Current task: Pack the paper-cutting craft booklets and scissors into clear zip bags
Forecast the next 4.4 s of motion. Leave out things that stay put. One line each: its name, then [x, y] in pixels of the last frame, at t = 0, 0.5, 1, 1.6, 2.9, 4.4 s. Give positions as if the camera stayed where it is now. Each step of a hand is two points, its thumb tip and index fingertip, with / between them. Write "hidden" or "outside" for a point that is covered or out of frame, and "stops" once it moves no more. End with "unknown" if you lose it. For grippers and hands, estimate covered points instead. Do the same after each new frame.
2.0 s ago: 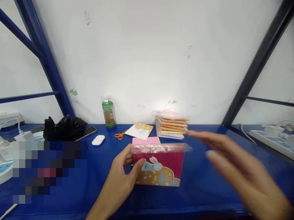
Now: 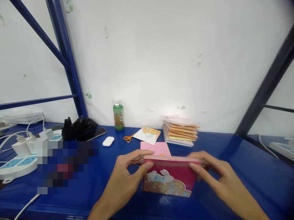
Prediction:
magenta craft booklet in clear bag: [169, 177] [167, 180] [168, 179] [169, 179] [149, 166] [116, 162]
small orange scissors: [162, 155] hidden hidden hidden hidden [152, 142]
left hand: [152, 161]/[153, 153] [150, 162]/[155, 164] [150, 163]/[155, 166] [150, 162]/[154, 167] [135, 147]/[131, 146] [111, 145]/[105, 144]
right hand: [190, 165]/[185, 163] [188, 164]/[184, 164] [188, 166]/[186, 168] [188, 166]/[187, 170] [199, 153]/[183, 148] [152, 143]/[155, 148]

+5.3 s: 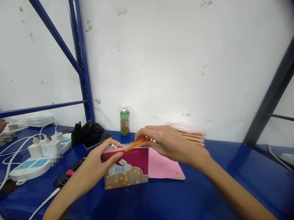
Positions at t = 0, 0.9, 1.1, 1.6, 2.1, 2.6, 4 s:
small orange scissors: [137, 144] [142, 142] [137, 151] [129, 159] [130, 172] stops
left hand: [125, 150]/[121, 147] [126, 159]/[120, 148] [126, 159]/[119, 148] [124, 161]/[120, 149] [124, 156]/[119, 150] [123, 154]/[118, 149] [124, 150]/[116, 153]
right hand: [142, 142]/[137, 143] [143, 140]/[136, 136] [139, 148]/[129, 142] [132, 153]/[124, 153] [139, 157]/[131, 147] [139, 156]/[133, 147] [150, 131]/[151, 135]

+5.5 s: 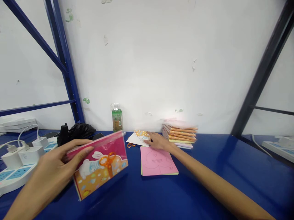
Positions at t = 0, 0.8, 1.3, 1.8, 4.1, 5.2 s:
magenta craft booklet in clear bag: [99, 165] [121, 143] [130, 134] [149, 134] [155, 137] [155, 137]
stack of colored paper-cutting sheets with pink top: [158, 161] [158, 161] [158, 161] [158, 161] [163, 179] [138, 155]
orange and white rabbit cover card: [139, 138] [140, 142] [142, 156] [142, 154] [140, 151] [142, 157]
small orange scissors: [108, 164] [126, 140] [133, 130] hidden hidden hidden
right hand: [147, 141]/[147, 136] [145, 144]/[144, 139] [147, 151]/[146, 142] [157, 138]/[153, 142] [178, 161]/[171, 163] [177, 169]/[162, 154]

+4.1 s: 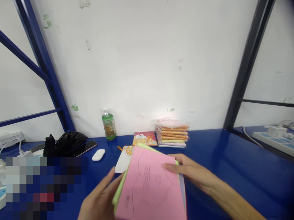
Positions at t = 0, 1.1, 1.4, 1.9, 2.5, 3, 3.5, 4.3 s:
stack of colored paper-cutting sheets with pink top: [151, 185] [124, 163] [84, 162] [97, 188] [121, 203] [120, 201] [120, 198] [129, 204]
orange and white rabbit cover card: [125, 158] [127, 165] [128, 166] [144, 187] [155, 176] stops
left hand: [117, 170]/[135, 174] [124, 156]/[123, 153] [85, 154]/[85, 147] [105, 170]/[112, 163] [121, 192]/[123, 175] [116, 177]/[116, 163] [109, 174]/[112, 174] [116, 183]/[117, 171]
right hand: [163, 166]/[159, 167] [166, 173]/[151, 158] [140, 205]/[134, 187] [151, 195]/[146, 170] [164, 183]/[164, 161] [164, 184]/[165, 163] [167, 176]/[165, 162] [168, 176]/[165, 165]

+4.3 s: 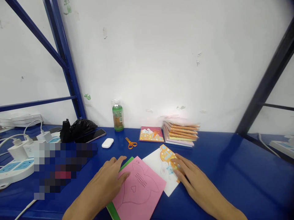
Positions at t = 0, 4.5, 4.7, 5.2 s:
stack of colored paper-cutting sheets with pink top: [137, 189] [156, 168] stops
orange and white rabbit cover card: [163, 168] [171, 175] [169, 171] [169, 173]
left hand: [125, 169]/[125, 159] [148, 176]/[143, 166] [152, 171]/[143, 157] [152, 167]/[144, 161]
right hand: [175, 171]/[171, 160] [173, 176]/[165, 162] [171, 174]/[165, 160] [172, 168]/[181, 145]

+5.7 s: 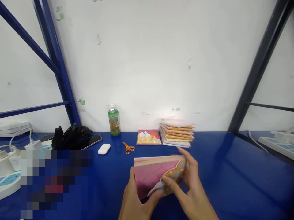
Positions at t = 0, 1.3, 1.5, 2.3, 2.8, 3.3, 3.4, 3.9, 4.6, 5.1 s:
stack of colored paper-cutting sheets with pink top: [155, 174] [112, 149] [122, 153] [106, 147] [125, 146] [123, 147] [122, 148] [119, 150] [127, 162] [119, 163]
orange and white rabbit cover card: [170, 177] [127, 148] [132, 155] [120, 147] [133, 150] [131, 151] [129, 151] [126, 153] [136, 166] [126, 169]
clear plastic zip bag: [175, 122] [159, 149] [159, 162] [155, 158] [154, 159] [148, 166] [151, 167] [152, 173] [155, 194] [155, 191]
left hand: [158, 184]/[143, 165] [117, 149]/[114, 139] [126, 152]/[121, 146] [112, 146]/[105, 142] [127, 148]/[122, 144] [124, 149]/[120, 145] [122, 149]/[118, 145] [122, 149]/[118, 147] [131, 158]/[126, 147] [124, 157]/[118, 151]
right hand: [168, 174]/[179, 150] [166, 148]/[158, 150] [157, 163]/[153, 164] [159, 161]/[155, 164] [162, 161]/[154, 163] [169, 178]/[153, 178] [169, 174]/[156, 181] [158, 181]/[150, 163] [150, 187]/[159, 177] [153, 182]/[164, 183]

